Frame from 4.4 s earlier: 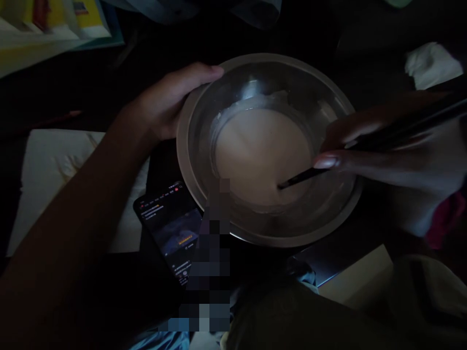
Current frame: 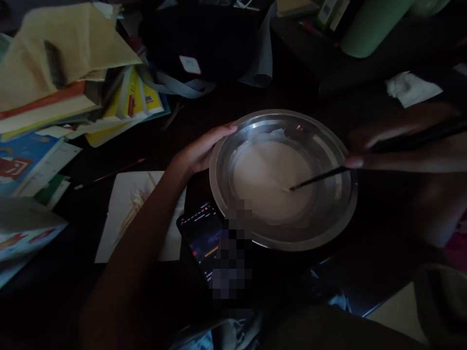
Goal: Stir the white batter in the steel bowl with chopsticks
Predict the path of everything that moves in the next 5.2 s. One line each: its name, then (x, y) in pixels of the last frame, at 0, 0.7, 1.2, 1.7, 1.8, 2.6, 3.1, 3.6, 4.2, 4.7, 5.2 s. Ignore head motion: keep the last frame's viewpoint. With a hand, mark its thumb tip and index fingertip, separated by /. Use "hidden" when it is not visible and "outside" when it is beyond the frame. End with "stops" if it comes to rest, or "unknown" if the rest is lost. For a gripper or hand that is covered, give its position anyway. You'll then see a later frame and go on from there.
pair of black chopsticks: (379, 156) (373, 159) (365, 167) (352, 172) (346, 168) (339, 158) (335, 152) (350, 168) (333, 149) (332, 152) (336, 172)
right hand: (346, 171)/(339, 168) (317, 183)/(311, 177) (317, 189)/(312, 183) (320, 191)/(315, 187) (311, 184)/(306, 178) unknown

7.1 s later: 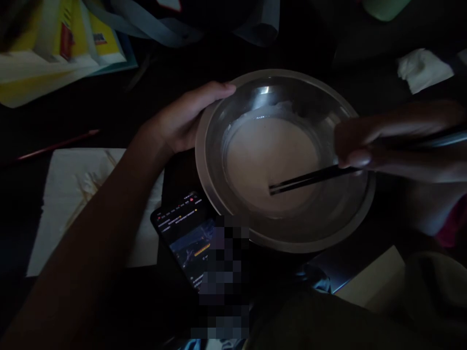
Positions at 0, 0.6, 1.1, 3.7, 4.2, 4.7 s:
pair of black chopsticks: (369, 162) (356, 160) (360, 163) (374, 160) hidden hidden
right hand: (338, 172)/(338, 174) (329, 168)/(324, 170) (331, 168)/(330, 171) (358, 150)/(355, 167) unknown

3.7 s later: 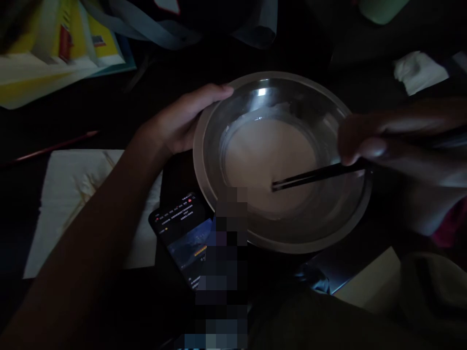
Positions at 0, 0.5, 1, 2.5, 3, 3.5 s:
pair of black chopsticks: (369, 162) hidden hidden (362, 143) (359, 142) (357, 141)

